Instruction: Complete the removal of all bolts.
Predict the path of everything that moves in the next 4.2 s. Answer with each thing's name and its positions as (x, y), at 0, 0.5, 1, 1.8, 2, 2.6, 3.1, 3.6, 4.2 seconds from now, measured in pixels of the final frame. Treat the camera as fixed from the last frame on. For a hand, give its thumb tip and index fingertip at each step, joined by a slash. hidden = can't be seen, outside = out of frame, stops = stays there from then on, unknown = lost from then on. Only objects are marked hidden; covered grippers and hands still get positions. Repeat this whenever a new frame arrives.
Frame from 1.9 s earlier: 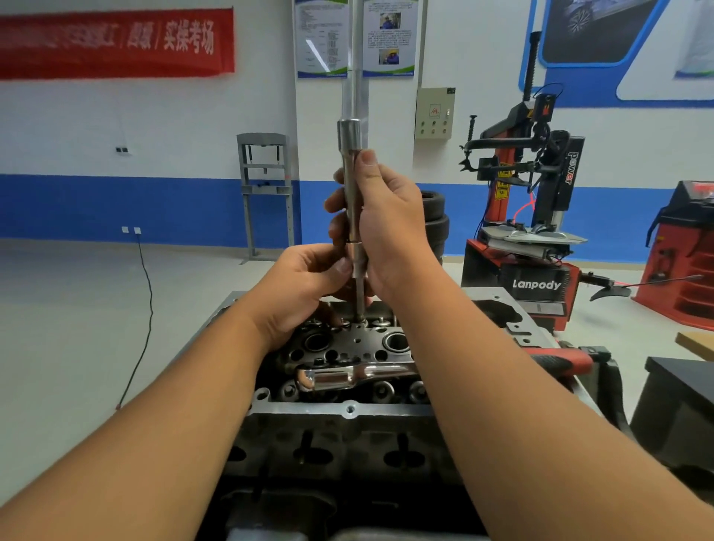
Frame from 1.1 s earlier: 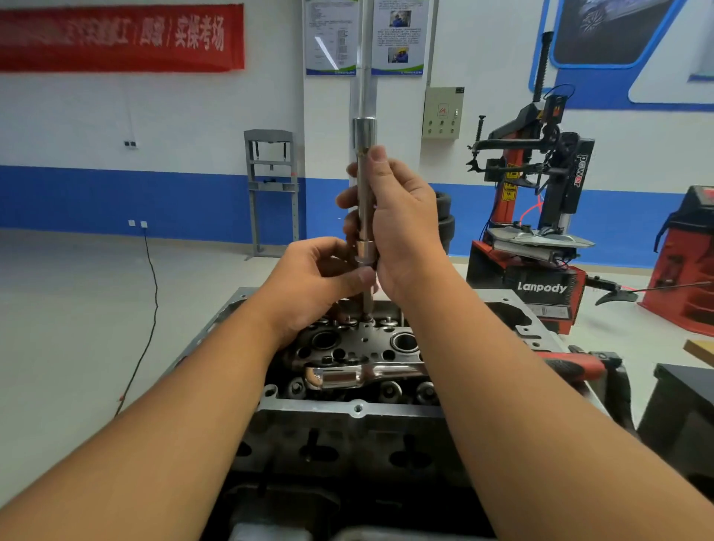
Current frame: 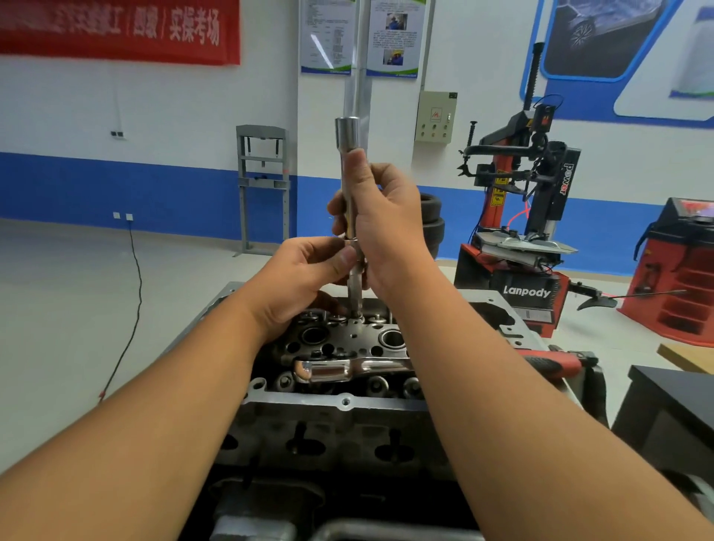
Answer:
left hand: (355, 252)/(368, 254) (354, 261)/(368, 258) (368, 280)/(368, 263) (374, 296)/(366, 282) (359, 296)/(368, 283) (369, 295)/(368, 282) (367, 281)/(372, 283) (366, 280)/(373, 279) (360, 284)/(372, 283)

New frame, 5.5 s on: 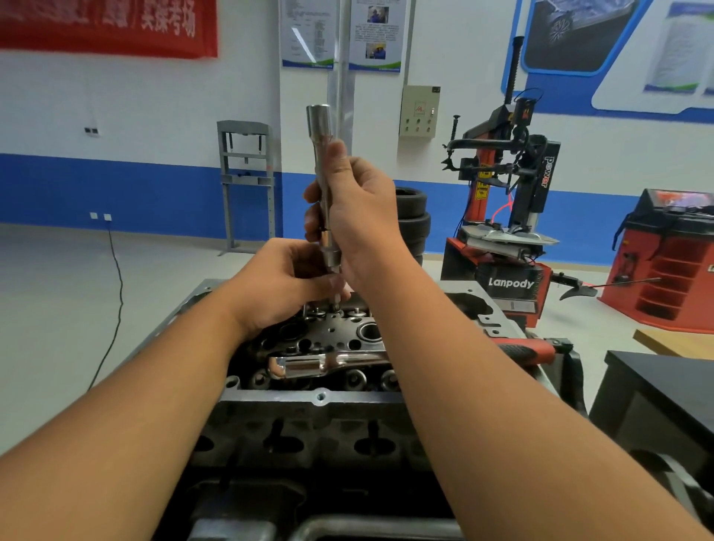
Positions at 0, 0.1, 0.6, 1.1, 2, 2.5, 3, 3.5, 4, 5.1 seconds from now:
left hand: (339, 283)/(347, 272) (344, 283)/(342, 269) (343, 279)/(346, 270) (346, 278)/(341, 269) (344, 274)/(347, 272) (348, 283)/(346, 272) (347, 280)/(344, 271) (350, 279)/(351, 280) (350, 273)/(356, 281) (355, 277)/(353, 278)
right hand: (329, 144)/(318, 179) (328, 143)/(314, 177) (314, 148)/(317, 178) (316, 148)/(322, 176) (321, 145)/(317, 177) (323, 142)/(310, 181) (319, 148)/(326, 178) (321, 146)/(320, 178) (323, 148)/(318, 179) (315, 148)/(321, 171)

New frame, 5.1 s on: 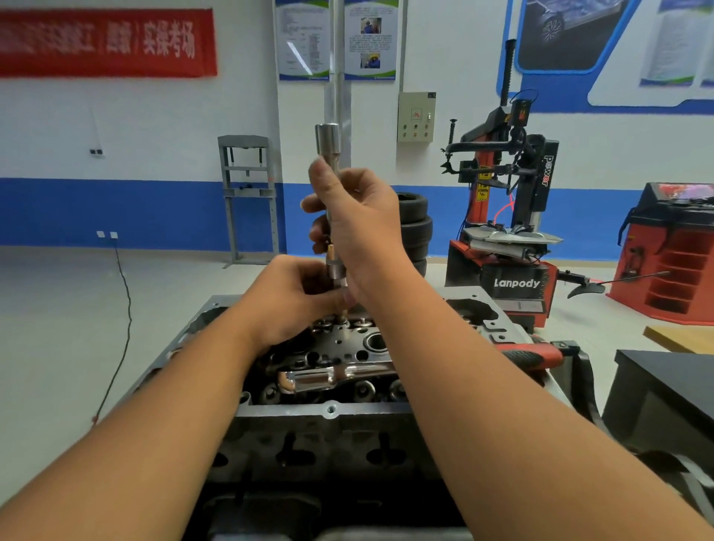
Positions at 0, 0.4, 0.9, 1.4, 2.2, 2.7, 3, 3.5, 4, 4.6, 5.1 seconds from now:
left hand: (359, 289)/(358, 290) (360, 294)/(353, 294) (360, 290)/(366, 293) (354, 289)/(359, 294) (345, 286)/(352, 281) (352, 295)/(349, 284) stops
right hand: (315, 165)/(322, 188) (310, 167)/(315, 189) (320, 164)/(323, 190) (325, 163)/(316, 195) (332, 157)/(312, 192) (331, 155)/(325, 186) (338, 154)/(318, 191) (327, 158)/(327, 187) (312, 166)/(319, 193) (328, 157)/(307, 198) (327, 157)/(315, 194)

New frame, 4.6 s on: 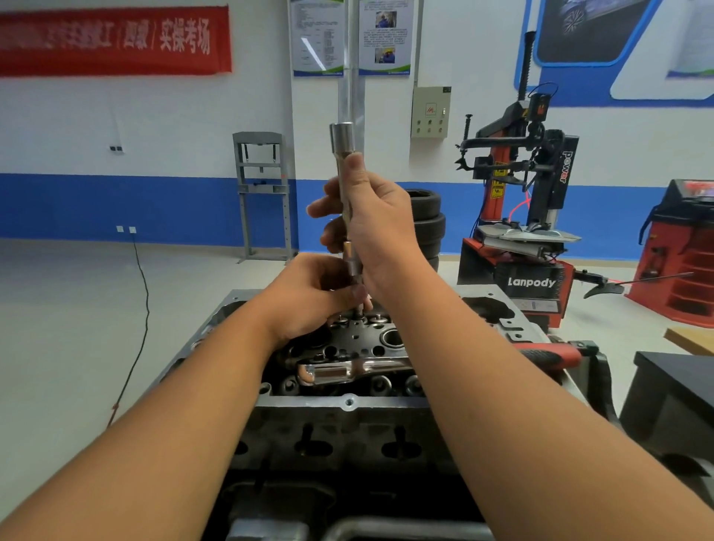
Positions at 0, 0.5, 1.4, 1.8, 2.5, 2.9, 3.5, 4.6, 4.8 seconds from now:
chrome socket extension bar with bit: (348, 222) (352, 221) (348, 222) (347, 222) (352, 221) (348, 220) (356, 221) (363, 221) (356, 221)
right hand: (348, 155)/(326, 195) (347, 155)/(334, 191) (328, 170)/(341, 189) (325, 171)/(333, 190) (361, 163)/(343, 172) (345, 159)/(328, 189) (356, 154)/(338, 190) (343, 160)/(342, 197) (344, 156)/(337, 205)

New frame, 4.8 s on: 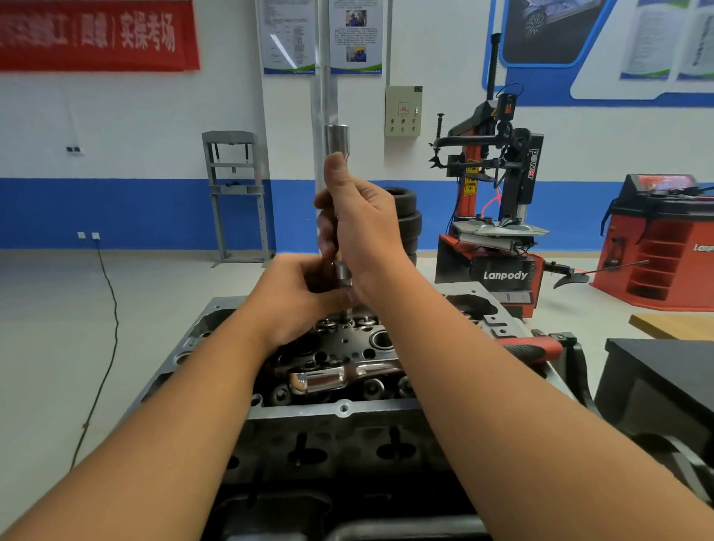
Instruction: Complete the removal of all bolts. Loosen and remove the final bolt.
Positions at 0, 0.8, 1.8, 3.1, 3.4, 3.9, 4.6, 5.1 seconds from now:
chrome socket extension bar with bit: (340, 224) (339, 163) hidden hidden hidden hidden (543, 172) (130, 226)
red-handled ratchet wrench: (395, 366) (395, 366) (395, 366) (395, 366) (395, 366) (395, 366) (395, 366) (432, 370)
left hand: (360, 297)/(356, 285) (352, 273)/(350, 253) unknown
right hand: (327, 159)/(321, 209) (307, 110)/(329, 147) unknown

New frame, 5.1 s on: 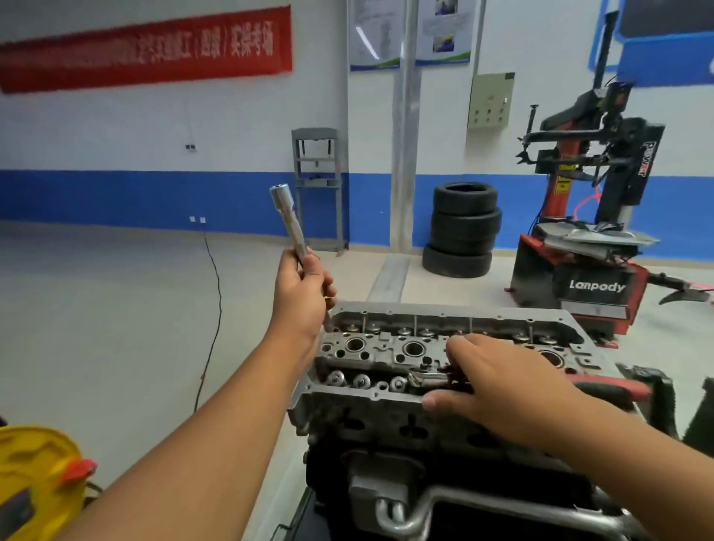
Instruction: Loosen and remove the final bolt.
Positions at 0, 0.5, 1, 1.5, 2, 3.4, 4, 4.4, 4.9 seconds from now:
chrome socket extension bar with bit: (303, 257) (318, 265) (361, 278) (368, 280) (364, 278) (332, 260) (334, 260) (329, 261) (313, 268)
red-handled ratchet wrench: (519, 385) (492, 332) (472, 234) (479, 237) (474, 239) (353, 210) (358, 209) (352, 204) (321, 215)
left hand: (308, 252)/(321, 255) (324, 267)/(334, 270) (368, 283)/(375, 284) (371, 286)/(378, 287) (369, 285)/(377, 286) (341, 282)/(343, 279) (343, 279)/(343, 278) (336, 281)/(337, 277) (324, 278)/(324, 281)
right hand: (420, 400)/(461, 377) (426, 251)/(420, 267) (407, 217)/(404, 203) (432, 221)/(419, 194) (421, 212)/(402, 201) (317, 215)/(331, 213) (328, 214)/(337, 213) (321, 209)/(331, 206) (277, 217)/(291, 218)

